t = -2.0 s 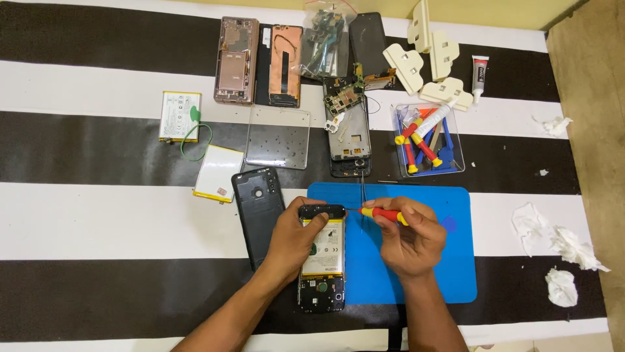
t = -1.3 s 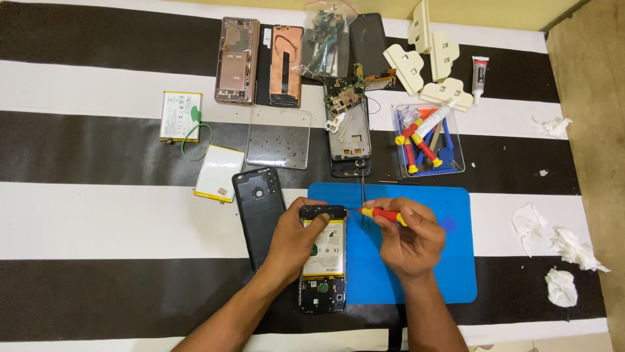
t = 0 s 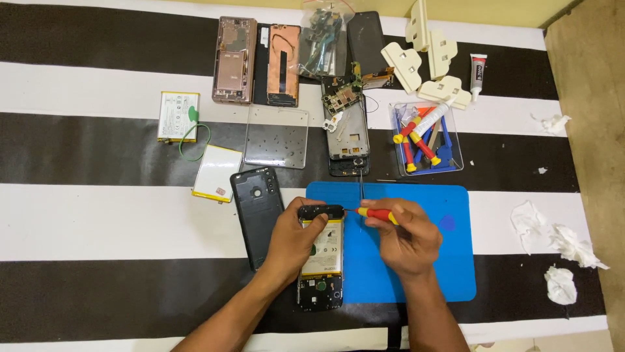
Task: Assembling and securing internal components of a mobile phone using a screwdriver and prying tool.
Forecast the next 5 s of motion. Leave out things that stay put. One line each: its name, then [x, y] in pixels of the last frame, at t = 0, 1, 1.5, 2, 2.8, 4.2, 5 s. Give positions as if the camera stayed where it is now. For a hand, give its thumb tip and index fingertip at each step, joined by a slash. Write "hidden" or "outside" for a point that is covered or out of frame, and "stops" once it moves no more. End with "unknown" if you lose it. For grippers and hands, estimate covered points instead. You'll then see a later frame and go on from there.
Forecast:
opened black phone with exposed battery: [320, 258] [321, 259] [323, 262] [321, 260] [322, 262] [326, 267] [331, 269]
red and yellow screwdriver: [374, 213] [366, 220] [369, 217] [372, 221] [374, 220] [379, 223] [386, 220]
right hand: [369, 219]/[391, 206] [351, 224]/[364, 215] [357, 223]/[369, 208] [368, 224]/[378, 217] [365, 229]/[382, 216] [373, 228]/[389, 219] [388, 226]/[409, 220]

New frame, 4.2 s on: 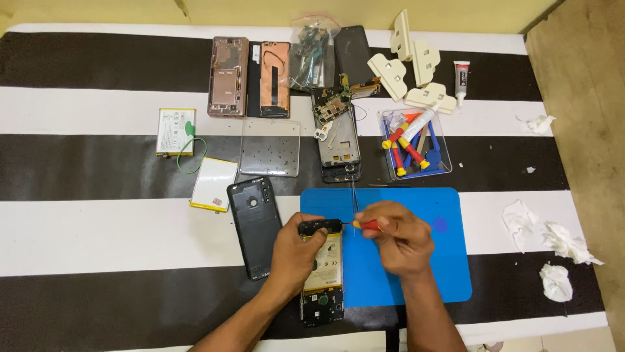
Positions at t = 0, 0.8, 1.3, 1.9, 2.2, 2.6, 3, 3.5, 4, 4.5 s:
opened black phone with exposed battery: [321, 271] [327, 272] [322, 266] [320, 266] [320, 267] [320, 268] [320, 268] [315, 263] [227, 218] [200, 204]
red and yellow screwdriver: [368, 225] [375, 221] [369, 222] [368, 217] [368, 222] [368, 224] [364, 227] [411, 208] [307, 221] [309, 211]
left hand: [324, 228]/[324, 224] [326, 229]/[326, 224] [322, 226]/[319, 220] [321, 225]/[318, 221] [321, 225]/[319, 221] [320, 227]/[319, 223] [319, 228]/[319, 223] [319, 226]/[319, 217] [193, 183]/[208, 164] [152, 176]/[160, 169]
right hand: [364, 230]/[377, 220] [377, 227]/[395, 220] [366, 233]/[386, 219] [365, 227]/[383, 211] [363, 228]/[382, 218] [364, 228]/[381, 221] [360, 229]/[371, 229] [417, 204]/[451, 195] [306, 222]/[315, 198] [312, 210]/[322, 195]

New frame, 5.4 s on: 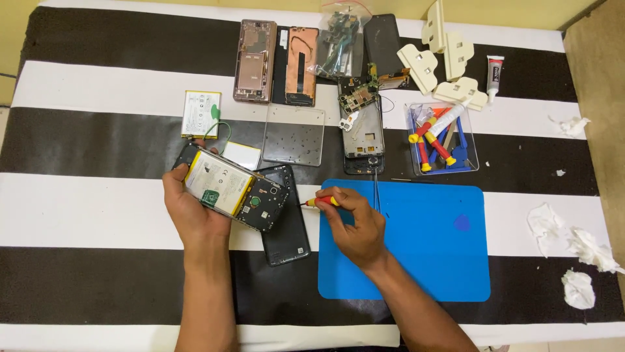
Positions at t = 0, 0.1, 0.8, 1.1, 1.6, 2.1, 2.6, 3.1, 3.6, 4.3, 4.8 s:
opened black phone with exposed battery: [229, 188] [230, 187] [227, 188] [227, 188] [252, 203] [323, 231] [278, 204] stops
red and yellow screwdriver: [322, 201] [322, 200] [322, 200] [323, 199] [345, 193] [401, 192] [371, 195] [362, 197] stops
left hand: [188, 157]/[194, 150] [188, 156]/[193, 150] [184, 154]/[189, 153] [183, 154]/[189, 152] [228, 161]/[229, 156] [326, 191]/[324, 178] [262, 167]/[260, 154] [264, 168]/[263, 154] stops
right hand: [320, 201]/[330, 191] [321, 201]/[330, 190] [320, 200]/[329, 190] [322, 200]/[332, 190] [351, 193]/[369, 183] [415, 191]/[445, 178] [376, 190]/[392, 173] [364, 192]/[378, 179] stops

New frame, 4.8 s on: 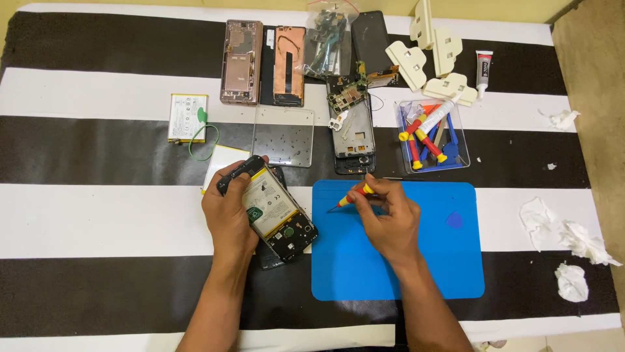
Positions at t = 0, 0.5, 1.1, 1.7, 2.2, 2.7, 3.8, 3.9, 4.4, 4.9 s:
opened black phone with exposed battery: [269, 209] [269, 210] [268, 210] [270, 211] [276, 212] [278, 212] [278, 212] [278, 212] [287, 220] [285, 218]
red and yellow screwdriver: [353, 197] [353, 196] [354, 198] [379, 206] [367, 244] stops
metal tweezers: [364, 193] [364, 193] [364, 193] [364, 193] [371, 193] [350, 203] [335, 202] [335, 202] [353, 194] [360, 242]
left hand: [254, 172]/[253, 159] [254, 173]/[252, 160] [254, 173]/[253, 160] [258, 172]/[258, 159] [261, 174]/[261, 161] [265, 176]/[265, 164] [266, 176]/[265, 166] [267, 174]/[267, 163] [279, 182]/[278, 172] [271, 181]/[269, 173]
right hand: [356, 193]/[368, 181] [358, 192]/[370, 179] [359, 193]/[370, 180] [384, 195]/[397, 169] [357, 202]/[373, 198] [349, 205]/[355, 203] [340, 203]/[342, 200] [340, 204]/[342, 202] [355, 192]/[360, 190] [365, 248]/[366, 240]

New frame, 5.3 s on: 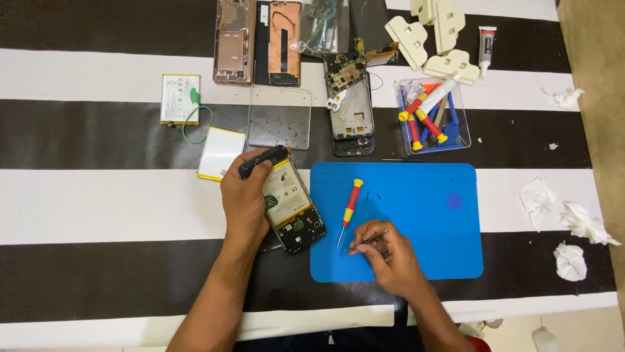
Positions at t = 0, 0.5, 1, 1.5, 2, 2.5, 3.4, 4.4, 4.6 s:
opened black phone with exposed battery: [285, 199] [283, 199] [283, 199] [283, 199] [283, 198] [285, 201] [326, 233] stops
metal tweezers: [366, 242] [364, 244] [366, 247] [356, 263] [383, 269] [390, 263] [387, 184] stops
left hand: [269, 161]/[268, 153] [268, 161]/[267, 153] [268, 161]/[265, 154] [266, 161]/[265, 154] [265, 161]/[263, 153] [270, 163]/[267, 153] [335, 200]/[339, 186] stops
right hand: [359, 246]/[364, 239] [358, 247]/[365, 241] [359, 252]/[364, 244] [344, 272]/[345, 258] [371, 268]/[377, 263] [382, 265]/[386, 256] [391, 178]/[392, 172] [386, 180]/[387, 175] [386, 181]/[387, 175]

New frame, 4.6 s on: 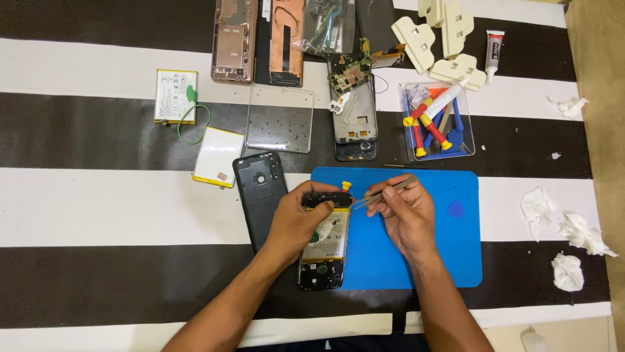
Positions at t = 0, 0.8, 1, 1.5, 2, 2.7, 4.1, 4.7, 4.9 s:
opened black phone with exposed battery: [323, 242] [303, 224] [305, 224] [307, 226] [315, 241] [322, 248] [325, 244] [323, 242] [321, 238]
metal tweezers: [384, 193] [380, 194] [378, 195] [376, 197] [392, 194] [389, 199] [388, 213] [401, 208] [405, 197]
left hand: [333, 207]/[338, 192] [311, 186]/[314, 173] [311, 188]/[315, 174] [313, 188]/[317, 177] [329, 206]/[334, 194] [344, 215]/[340, 200] [349, 217]/[342, 197] [347, 209]/[338, 191] [344, 204]/[333, 184]
right hand: [388, 188]/[389, 182] [373, 192]/[378, 187] [374, 194]/[378, 191] [371, 194]/[376, 191] [388, 190]/[397, 188] [387, 197]/[396, 194] [379, 213]/[395, 210] [388, 206]/[404, 204] [400, 197]/[415, 173]

